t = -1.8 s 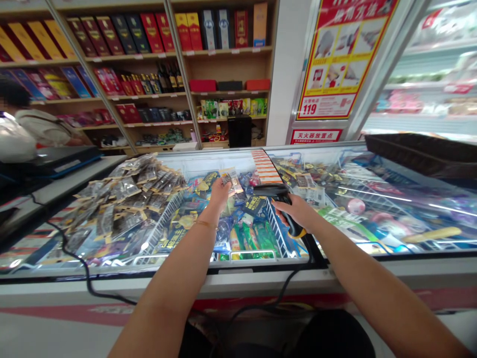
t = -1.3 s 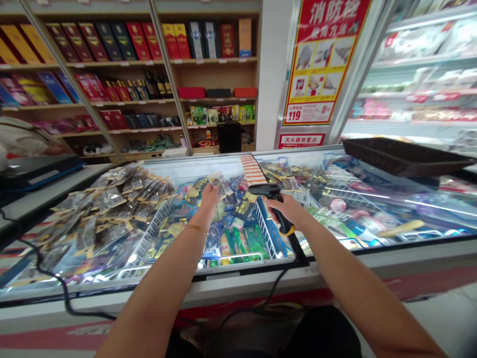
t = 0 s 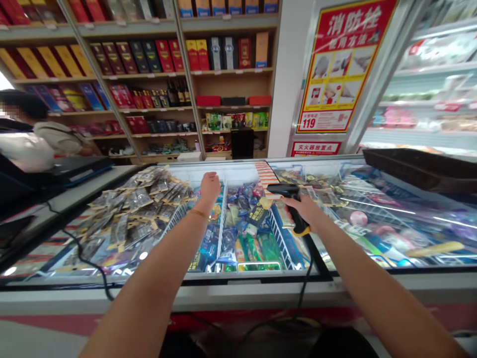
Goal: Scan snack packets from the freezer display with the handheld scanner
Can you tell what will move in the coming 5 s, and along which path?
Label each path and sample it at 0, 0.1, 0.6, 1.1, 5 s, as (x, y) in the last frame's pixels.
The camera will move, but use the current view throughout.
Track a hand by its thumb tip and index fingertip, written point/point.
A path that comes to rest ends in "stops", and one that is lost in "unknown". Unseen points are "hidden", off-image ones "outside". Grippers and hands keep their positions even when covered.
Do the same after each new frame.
black and yellow handheld barcode scanner: (291, 200) (286, 198) (275, 202) (277, 203) (279, 203)
left hand: (215, 176)/(217, 174) (201, 172)/(203, 169) (162, 172)/(148, 172) (188, 166)/(183, 165) unknown
right hand: (279, 200)/(285, 204) (274, 198)/(280, 202) (264, 202)/(271, 208) (266, 205)/(272, 209) (269, 203)/(275, 207)

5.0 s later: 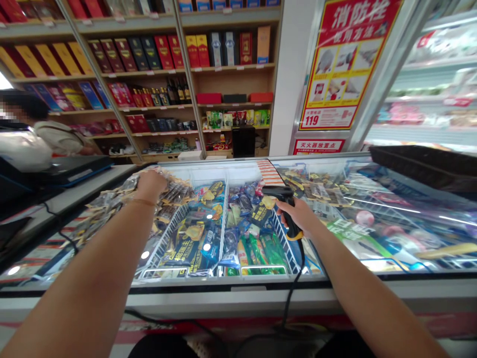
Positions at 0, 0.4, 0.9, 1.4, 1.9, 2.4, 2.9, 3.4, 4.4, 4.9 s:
black and yellow handheld barcode scanner: (285, 203) (286, 201) (285, 203) (282, 207) (280, 209) (286, 205) (372, 195) (349, 193) (283, 207) (289, 206)
clear snack packet with tan edges: hidden hidden (243, 198) (238, 189) (236, 187) (236, 189) hidden hidden hidden hidden
clear snack packet with tan edges: hidden hidden hidden hidden hidden hidden hidden hidden (202, 223) (247, 193)
right hand: (274, 204)/(280, 207) (274, 202)/(281, 206) (271, 204)/(282, 208) (268, 208)/(278, 211) (268, 213)/(276, 216) (273, 206)/(282, 209) (353, 195)/(361, 199) (333, 193)/(340, 196) (271, 208)/(278, 210) (276, 205)/(284, 210)

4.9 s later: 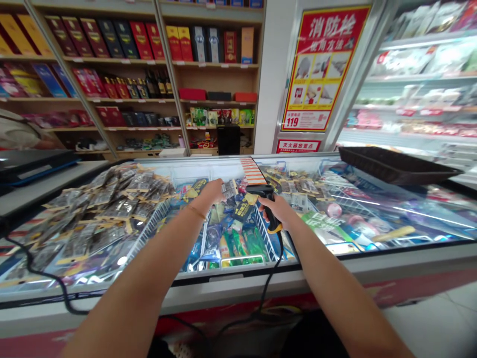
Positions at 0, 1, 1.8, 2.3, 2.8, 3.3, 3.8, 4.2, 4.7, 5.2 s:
black and yellow handheld barcode scanner: (267, 200) (264, 201) (261, 204) (282, 196) (332, 197) (272, 184) (251, 195) (254, 197) (252, 199) (250, 201)
clear snack packet with tan edges: (229, 189) (218, 183) (219, 186) (234, 181) (288, 184) hidden hidden hidden hidden hidden
clear snack packet with tan edges: hidden hidden hidden hidden hidden hidden hidden (118, 177) (201, 174) (212, 184)
left hand: (222, 202)/(224, 188) (217, 191)/(217, 187) (217, 192)/(218, 189) (235, 186)/(231, 183) (283, 180)/(279, 176) (199, 165)/(195, 159) (148, 180)/(134, 179) (152, 184)/(136, 175) (203, 178)/(199, 176) (211, 186)/(211, 185)
right hand: (255, 200)/(262, 203) (252, 202)/(261, 205) (252, 206)/(257, 209) (271, 195)/(278, 199) (318, 195)/(326, 199) (261, 184)/(268, 189) (240, 195)/(245, 199) (243, 197)/(250, 200) (241, 201)/(248, 203) (238, 204)/(247, 207)

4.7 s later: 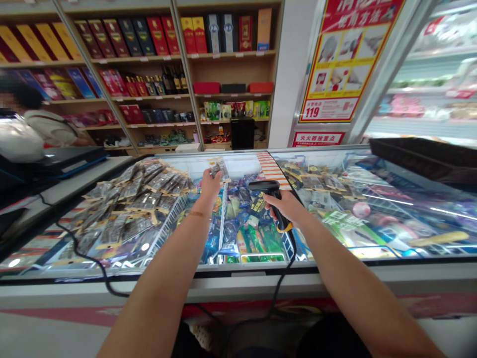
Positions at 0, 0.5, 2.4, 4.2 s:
black and yellow handheld barcode scanner: (273, 196) (271, 197) (352, 182) (269, 195)
clear snack packet with tan edges: (218, 169) (229, 179) hidden hidden
left hand: (221, 173)/(217, 171) (228, 181)/(228, 180) (276, 173)/(271, 167) (191, 162)/(185, 158)
right hand: (261, 197)/(268, 200) (258, 200)/(268, 204) (334, 181)/(343, 187) (256, 195)/(264, 198)

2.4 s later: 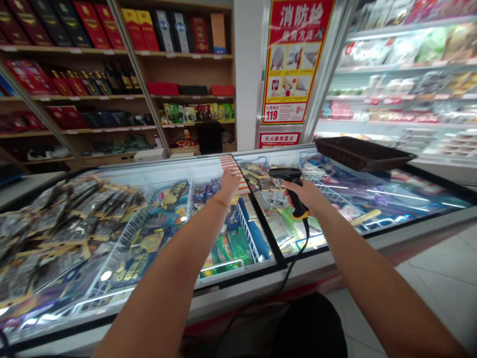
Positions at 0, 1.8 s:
black and yellow handheld barcode scanner: (293, 184) (224, 204)
left hand: (235, 179)/(230, 173) (136, 177)/(128, 173)
right hand: (280, 184)/(287, 189) (211, 206)/(219, 208)

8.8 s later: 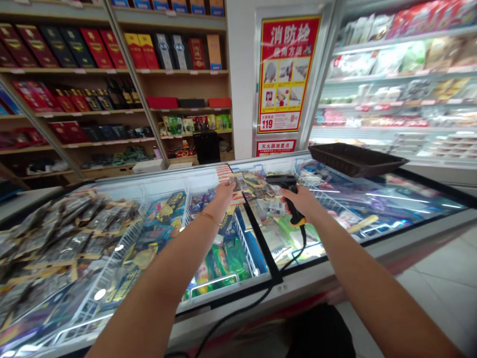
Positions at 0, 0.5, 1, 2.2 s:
black and yellow handheld barcode scanner: (288, 190) (315, 191) (244, 200) (218, 214)
left hand: (238, 180)/(235, 184) (272, 179)/(267, 178) (194, 194)/(190, 192) (147, 194)/(143, 196)
right hand: (277, 192)/(284, 195) (302, 191)/(308, 195) (232, 201)/(239, 204) (209, 216)/(213, 218)

